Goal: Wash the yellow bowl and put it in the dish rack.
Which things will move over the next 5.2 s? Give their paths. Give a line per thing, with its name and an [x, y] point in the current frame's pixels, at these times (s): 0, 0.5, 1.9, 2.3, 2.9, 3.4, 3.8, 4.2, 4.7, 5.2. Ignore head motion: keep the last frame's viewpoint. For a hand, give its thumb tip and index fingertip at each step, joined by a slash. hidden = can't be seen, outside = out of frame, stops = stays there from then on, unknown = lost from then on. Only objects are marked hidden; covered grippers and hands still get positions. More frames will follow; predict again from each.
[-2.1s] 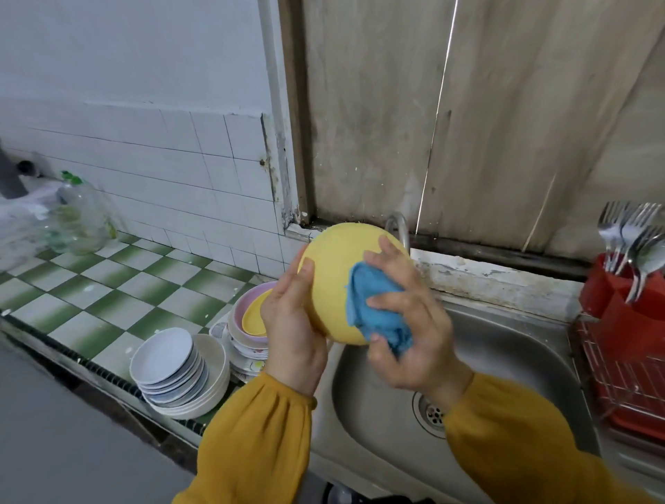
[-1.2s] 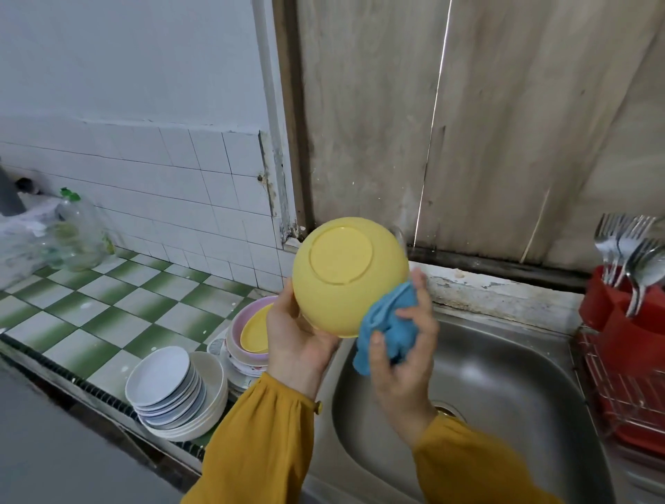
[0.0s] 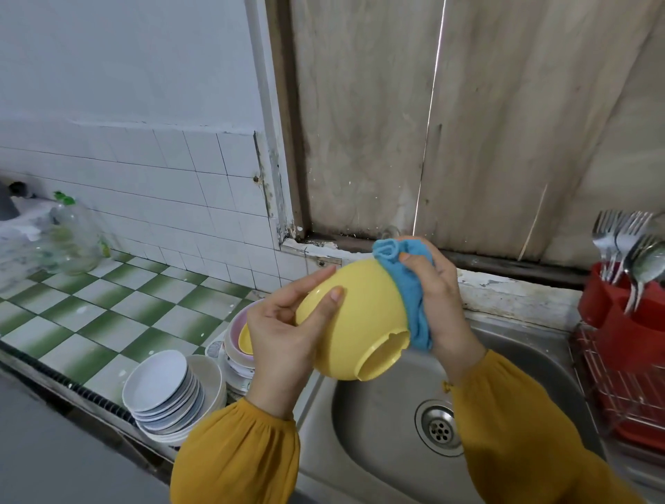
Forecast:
yellow plastic bowl: [355, 319] [366, 319] [324, 310] [341, 318] [331, 334] [334, 344] [323, 332] [340, 349] [346, 338] [361, 347]
blue cloth: [407, 283] [414, 299] [332, 340] [313, 320] [342, 349] [331, 374] [317, 354] [329, 372] [338, 364] [389, 274]
left hand: [354, 288]/[334, 268] [319, 273]/[328, 285] [266, 265]/[292, 250] [282, 276]/[302, 256] [291, 281]/[311, 269] [287, 301]/[300, 285] [272, 288]/[291, 275] [289, 304]/[311, 291] [290, 294]/[312, 285] [308, 310]/[317, 337]
right hand: [398, 256]/[389, 251] [416, 272]/[408, 278] [343, 345]/[310, 342] [297, 320]/[294, 290] [354, 354]/[325, 358] [331, 385]/[302, 379] [324, 375]/[295, 366] [328, 385]/[300, 372] [332, 406]/[306, 362] [368, 302]/[375, 257]

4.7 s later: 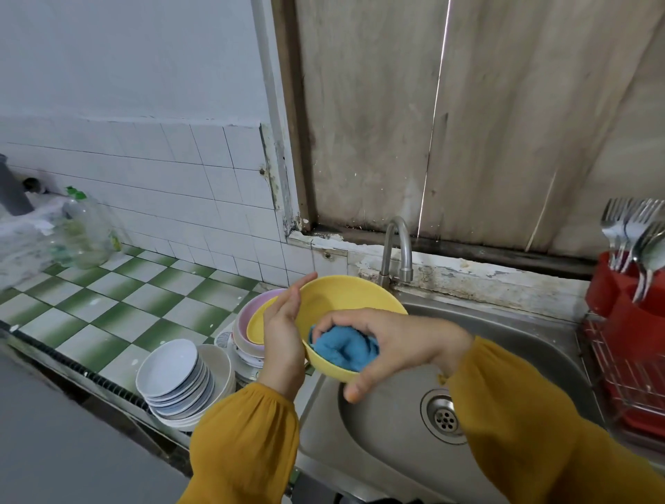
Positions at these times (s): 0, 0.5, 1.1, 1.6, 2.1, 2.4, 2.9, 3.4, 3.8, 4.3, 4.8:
yellow plastic bowl: [351, 324] [369, 334] [349, 333] [336, 332] [359, 315] [433, 318] outside outside hidden hidden hidden
blue cloth: [344, 348] [394, 261] [374, 294] [375, 296] [435, 394] [493, 418] outside outside outside outside outside
left hand: [296, 282]/[318, 274] [314, 297]/[324, 324] [311, 284]/[310, 288] [304, 284]/[307, 291] [329, 274]/[336, 276] [393, 270]/[400, 263] outside outside outside unknown
right hand: [338, 388]/[313, 346] [373, 289]/[380, 244] [350, 297]/[362, 275] [363, 282]/[368, 267] [398, 385]/[421, 301] [446, 381]/[498, 311] outside outside unknown

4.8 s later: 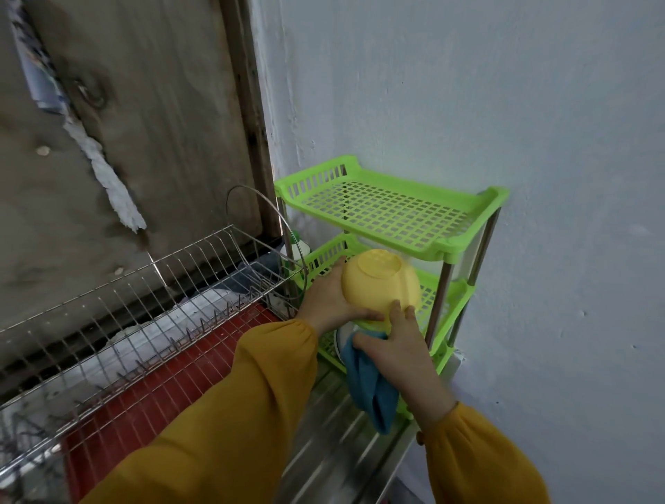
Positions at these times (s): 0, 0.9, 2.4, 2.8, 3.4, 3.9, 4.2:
yellow plastic bowl: [381, 288] [354, 327] hidden hidden hidden hidden hidden
blue cloth: [370, 378] [218, 501] hidden hidden hidden hidden hidden
left hand: [385, 316]/[345, 257] [174, 476]/[168, 438] unknown
right hand: [354, 330]/[397, 291] [197, 492]/[210, 449] unknown

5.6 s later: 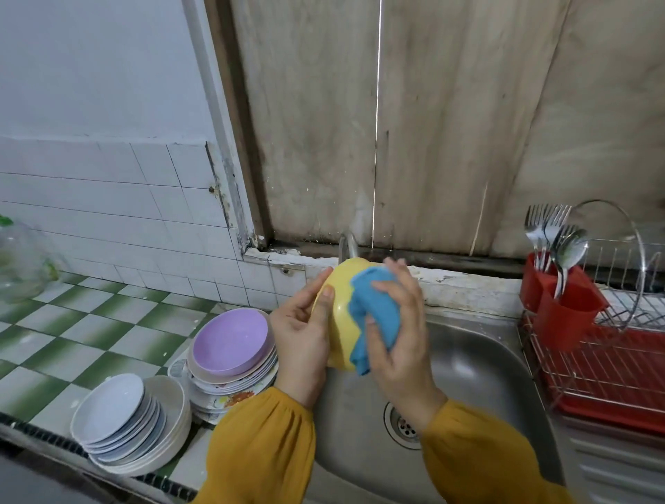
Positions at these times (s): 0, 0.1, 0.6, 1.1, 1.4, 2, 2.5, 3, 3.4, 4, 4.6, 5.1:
yellow plastic bowl: [351, 314] [358, 316] [333, 300] [336, 289] [370, 307] [367, 321] [345, 313] [356, 277] [370, 310] [334, 319] [355, 329] [337, 324]
blue cloth: [374, 314] [403, 294] [376, 313] [385, 331] [430, 281] [392, 288] [351, 305] [404, 321] [426, 275] [379, 326] [327, 321] [337, 298]
left hand: [327, 288]/[326, 267] [326, 289]/[324, 268] [291, 281]/[289, 265] [283, 274]/[285, 260] [322, 282]/[327, 262] [352, 282]/[357, 266] [327, 284]/[331, 266] [298, 275]/[299, 261] [320, 268]/[329, 263] [283, 277]/[329, 292] [300, 281]/[324, 271] [293, 269]/[318, 263]
right hand: [366, 310]/[365, 281] [405, 279]/[415, 255] [377, 311]/[361, 292] [368, 337]/[373, 317] [435, 254]/[426, 251] [382, 266]/[381, 251] [347, 311]/[347, 279] [390, 315]/[424, 287] [424, 257]/[399, 255] [370, 319]/[370, 326] [321, 315]/[322, 283] [339, 303]/[318, 278]

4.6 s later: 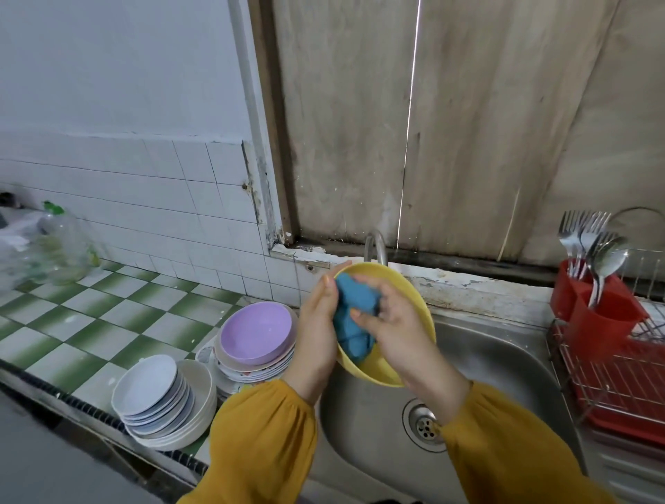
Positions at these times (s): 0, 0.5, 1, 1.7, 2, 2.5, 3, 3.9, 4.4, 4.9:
yellow plastic bowl: [382, 324] [365, 318] [366, 318] [358, 321] [351, 316] [372, 325] [365, 329] [366, 326] [338, 326] [354, 329]
blue cloth: [355, 315] [365, 293] [346, 330] [357, 306] [355, 346] [366, 300] [360, 302] [340, 317] [351, 325] [342, 304]
left hand: [332, 274]/[355, 266] [327, 262]/[349, 258] [324, 260]/[350, 258] [322, 262]/[343, 264] [315, 261]/[335, 260] [345, 260]/[365, 263] [331, 264]/[356, 270] [318, 274]/[339, 268] [298, 270]/[323, 268] [311, 281]/[332, 274]
right hand: [350, 308]/[352, 278] [367, 298]/[348, 274] [330, 327]/[313, 297] [377, 314]/[346, 310] [364, 352]/[334, 345] [385, 313]/[364, 309] [378, 305]/[348, 301] [319, 322]/[325, 290] [369, 328]/[337, 326] [362, 317]/[329, 302]

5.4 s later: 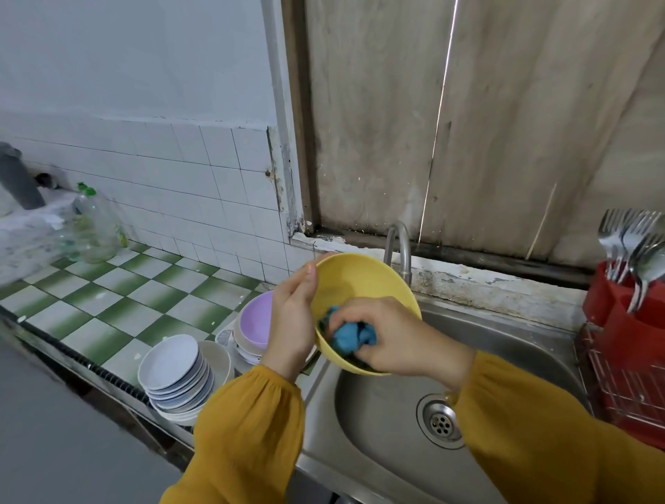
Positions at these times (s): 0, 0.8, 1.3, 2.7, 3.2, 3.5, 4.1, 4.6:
yellow plastic bowl: [364, 312] [377, 318] [363, 301] [393, 297] [383, 290] [369, 288] [381, 279] [365, 308]
blue cloth: [350, 336] [409, 293] [442, 240] [446, 274] [429, 289] [414, 282] [439, 287] [402, 273]
left hand: [314, 260]/[337, 256] [346, 281]/[352, 252] [354, 278]/[345, 257] [348, 256]/[356, 254] [341, 254]/[348, 248] [329, 254]/[338, 253] [332, 261]/[347, 263] [334, 259]/[360, 284]
right hand: [362, 345]/[326, 334] [406, 358]/[384, 300] [408, 232]/[422, 209] [444, 242]/[435, 246] [423, 271]/[428, 264] [406, 265]/[411, 259] [451, 262]/[437, 264] [387, 256]/[402, 280]

